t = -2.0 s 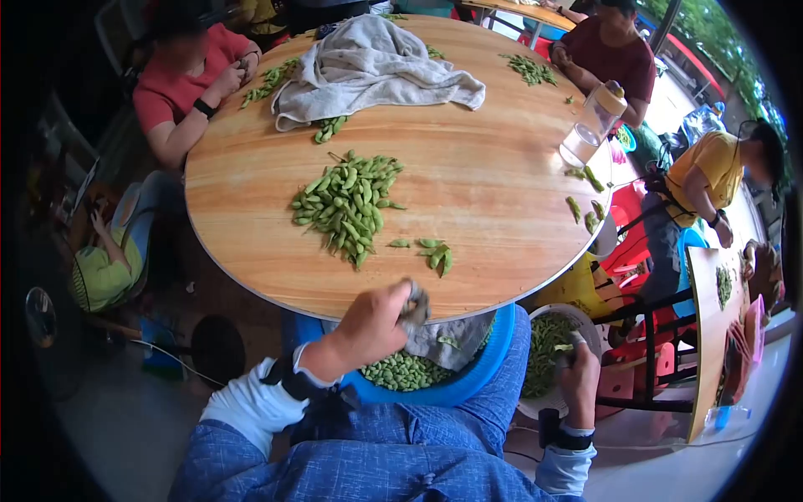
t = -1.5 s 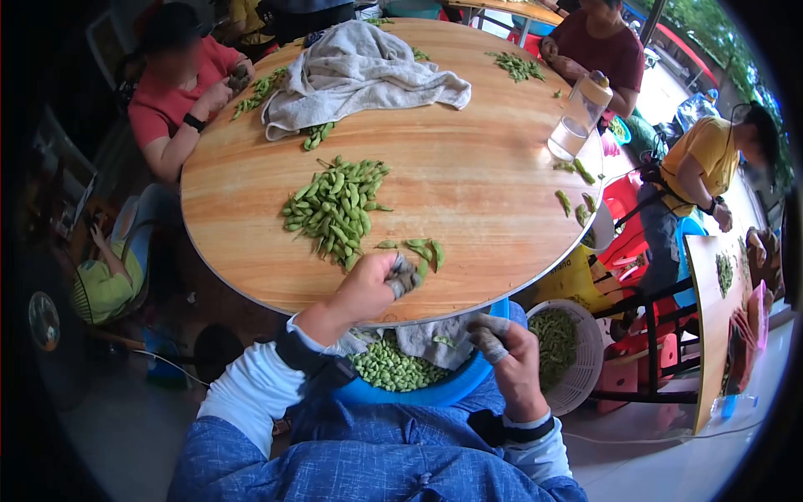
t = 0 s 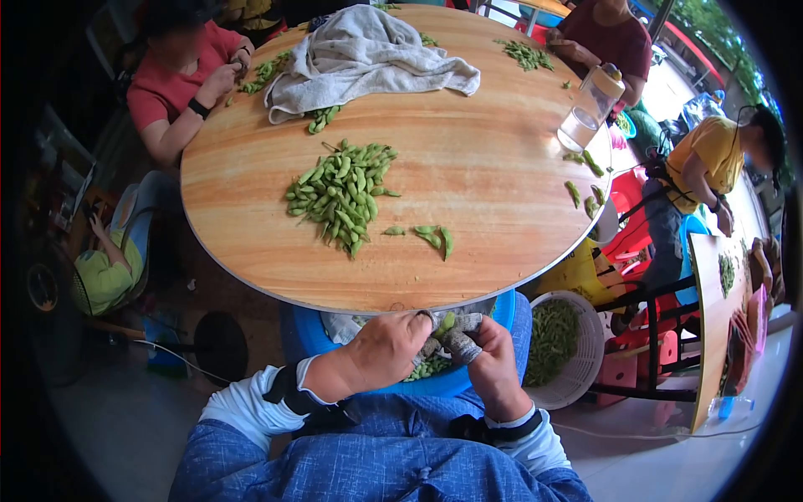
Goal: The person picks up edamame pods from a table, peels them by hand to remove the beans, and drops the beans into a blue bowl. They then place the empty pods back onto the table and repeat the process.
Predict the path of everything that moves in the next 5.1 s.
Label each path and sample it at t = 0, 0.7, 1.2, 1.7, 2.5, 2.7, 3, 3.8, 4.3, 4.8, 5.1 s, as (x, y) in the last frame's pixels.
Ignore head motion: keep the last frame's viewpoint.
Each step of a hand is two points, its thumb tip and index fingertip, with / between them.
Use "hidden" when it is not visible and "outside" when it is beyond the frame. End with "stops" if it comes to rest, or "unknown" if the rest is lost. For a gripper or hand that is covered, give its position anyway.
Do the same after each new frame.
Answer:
green edamame pod: (445, 324) (433, 339) (564, 343) hidden hidden hidden hidden hidden hidden hidden hidden
green edamame pod: (447, 243) (447, 243) (460, 242) (466, 252) (445, 334) (444, 330) (441, 333) (442, 335) (435, 334) (435, 329) (439, 328)
left hand: (412, 348)/(422, 331) (422, 354)/(434, 341) (441, 257)/(448, 249) (461, 257)/(458, 263) (445, 337)/(449, 339) (440, 342)/(438, 332) (420, 343)/(422, 335) (430, 343)/(440, 331) (420, 340)/(423, 328) (415, 325)/(430, 312) (431, 341)/(438, 322)
right hand: (451, 333)/(445, 324) (445, 355)/(441, 344) (562, 343)/(566, 331) (496, 317)/(495, 297) (456, 338)/(448, 327) (451, 332)/(446, 318) (456, 336)/(449, 321) (453, 342)/(445, 331) (445, 347)/(443, 338) (455, 330)/(447, 319) (460, 327)/(451, 318)

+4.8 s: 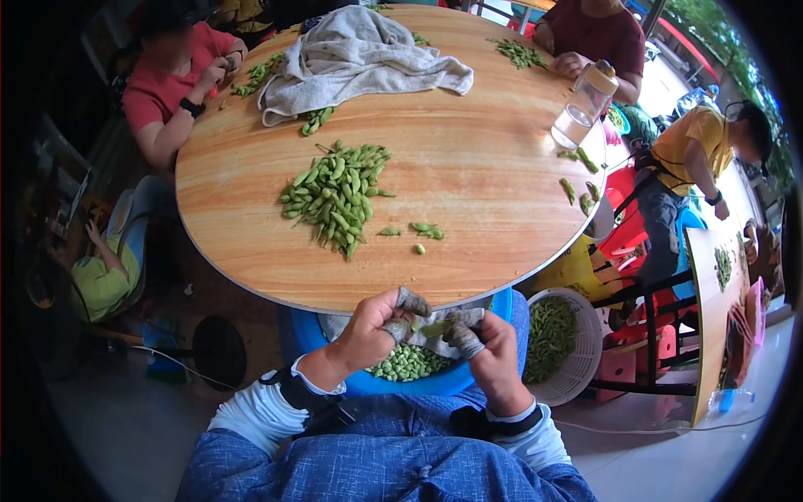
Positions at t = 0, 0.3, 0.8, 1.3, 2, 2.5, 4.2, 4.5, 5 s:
green edamame pod: (433, 329) (436, 327) (431, 330) (417, 341) (403, 308) (388, 292) (504, 237) hidden hidden
small green edamame bean: (419, 248) (419, 248) (419, 248) (419, 248) (419, 248) (419, 248) (393, 260) hidden hidden
left hand: (413, 325)/(428, 312) (429, 340)/(436, 322) (433, 340)/(440, 328) (425, 338)/(425, 330) (403, 328)/(407, 306) (400, 307)/(406, 317) (369, 340)/(372, 327) (366, 350)/(359, 344) (327, 256)/(328, 245)
right hand: (453, 330)/(445, 318) (458, 326)/(449, 317) (451, 331)/(443, 319) (441, 330)/(434, 323) (429, 309)/(423, 311) (418, 309)/(412, 296) (376, 252)/(365, 259) (456, 245)/(461, 225) (510, 228)/(514, 216)

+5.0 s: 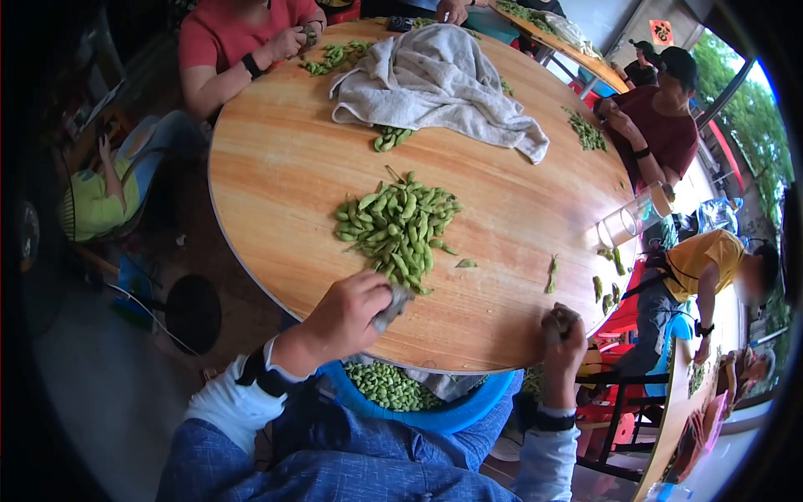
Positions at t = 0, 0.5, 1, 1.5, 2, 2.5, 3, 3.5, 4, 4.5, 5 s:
green edamame pod: hidden (425, 272) (456, 356) (456, 366) (452, 370) (457, 367) (460, 365) (463, 370) (457, 384) (450, 386) (463, 379)
left hand: (394, 309)/(400, 300) (415, 282)/(420, 280) (447, 345)/(445, 354) (447, 361)/(445, 363) (443, 368)/(444, 370) (449, 357)/(451, 363) (454, 368)/(459, 367) (459, 372)/(450, 381) (454, 383)/(443, 391) (449, 390)/(439, 397) (447, 389)/(450, 380)
right hand: (550, 318)/(557, 308) (483, 366)/(480, 350) (470, 372)/(458, 360) (469, 379)/(460, 368) (461, 382)/(454, 370) (469, 385)/(461, 368) (468, 373)/(475, 354) (477, 385)/(470, 362) (476, 403)/(462, 378) (459, 405)/(455, 382) (472, 385)/(471, 363)

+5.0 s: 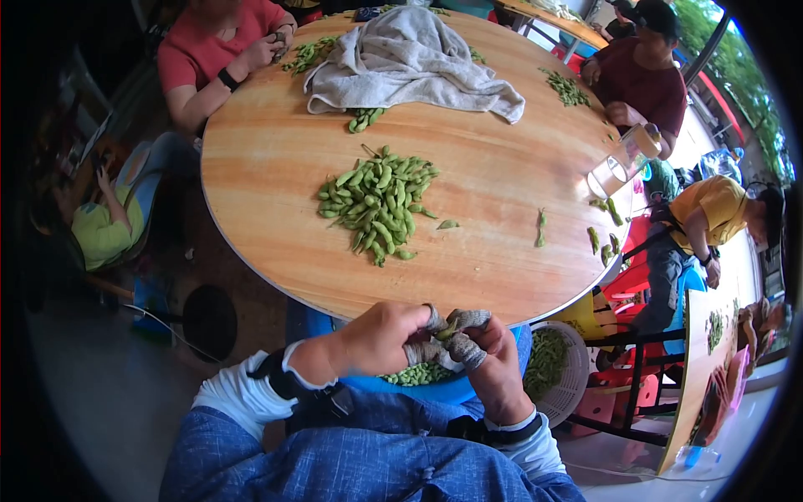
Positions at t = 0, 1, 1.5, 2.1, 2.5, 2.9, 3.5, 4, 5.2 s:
green edamame pod: (445, 334) (435, 339) (430, 343) (431, 335) (428, 332) (428, 332) hidden hidden hidden
left hand: (431, 346)/(432, 336) (427, 344)/(430, 348) (425, 352)/(422, 358) (420, 336)/(420, 331) (422, 336)/(428, 331) (424, 330)/(430, 327) (443, 349)/(445, 323) (441, 363)/(444, 338) (437, 369)/(439, 358)
right hand: (453, 339)/(452, 318) (446, 348)/(441, 332) (443, 352)/(440, 336) (441, 345)/(441, 336) (437, 348)/(440, 337) (437, 342)/(435, 334) (502, 357)/(500, 341) (454, 365)/(449, 350) (448, 368)/(440, 357)

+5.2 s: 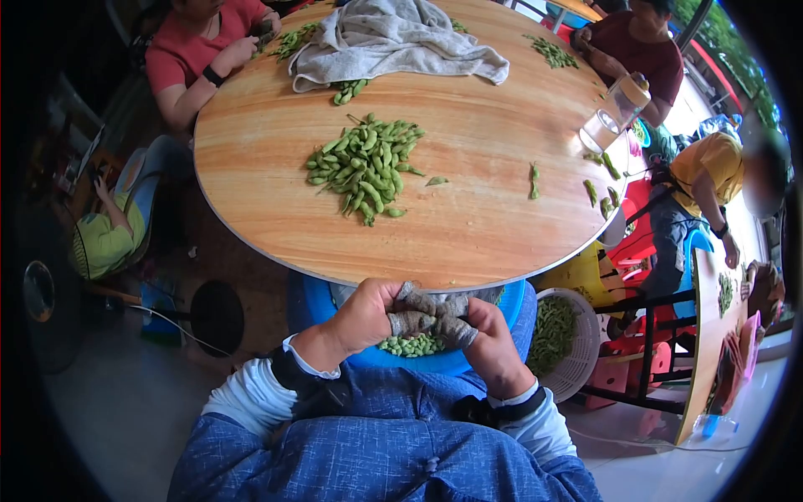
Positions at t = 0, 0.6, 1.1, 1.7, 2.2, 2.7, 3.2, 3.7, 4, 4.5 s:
slender green edamame pod: (533, 181) (533, 181) (533, 181) (533, 181) (533, 181) (533, 181) (533, 181) (535, 181) (524, 183) (506, 186)
left hand: (430, 323)/(432, 311) (415, 339)/(419, 329) (380, 317)/(385, 309) (384, 304)/(390, 286) (396, 298)/(408, 287) (422, 326)/(426, 323) (376, 377)/(406, 346) unknown
right hand: (442, 321)/(433, 311) (514, 321)/(516, 313) (471, 318)/(477, 314) (471, 288)/(469, 271) (555, 328)/(567, 321) (427, 346)/(445, 333) (600, 297)/(612, 282) (541, 168)/(553, 171) (525, 173)/(531, 172) (507, 190)/(511, 187)

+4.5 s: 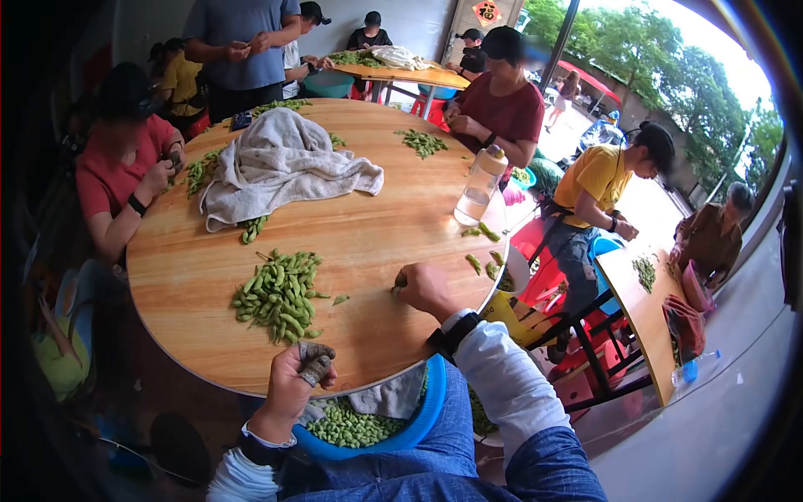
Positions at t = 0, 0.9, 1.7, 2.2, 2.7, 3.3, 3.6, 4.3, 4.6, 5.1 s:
slender green edamame pod: (397, 287) (347, 356) (358, 378) (357, 383) (359, 386) (459, 345) hidden hidden hidden hidden
green edamame pod: (310, 333) (310, 333) (310, 333) (310, 333) (310, 333) (313, 329) (327, 346) (362, 383) stops
left hand: (325, 359)/(327, 356) (340, 359)/(341, 357) (351, 382)/(350, 383) (341, 398)/(343, 382) (350, 391)/(354, 387) (307, 341)/(309, 332) (321, 347)/(318, 344) (353, 379)/(352, 375) stops
right hand: (398, 291)/(401, 286) (358, 357)/(349, 347) (364, 382)/(356, 375) (362, 383)/(352, 373) (363, 396)/(356, 385) (486, 354)/(486, 341) (423, 369)/(420, 358) (370, 387)/(360, 381) stops

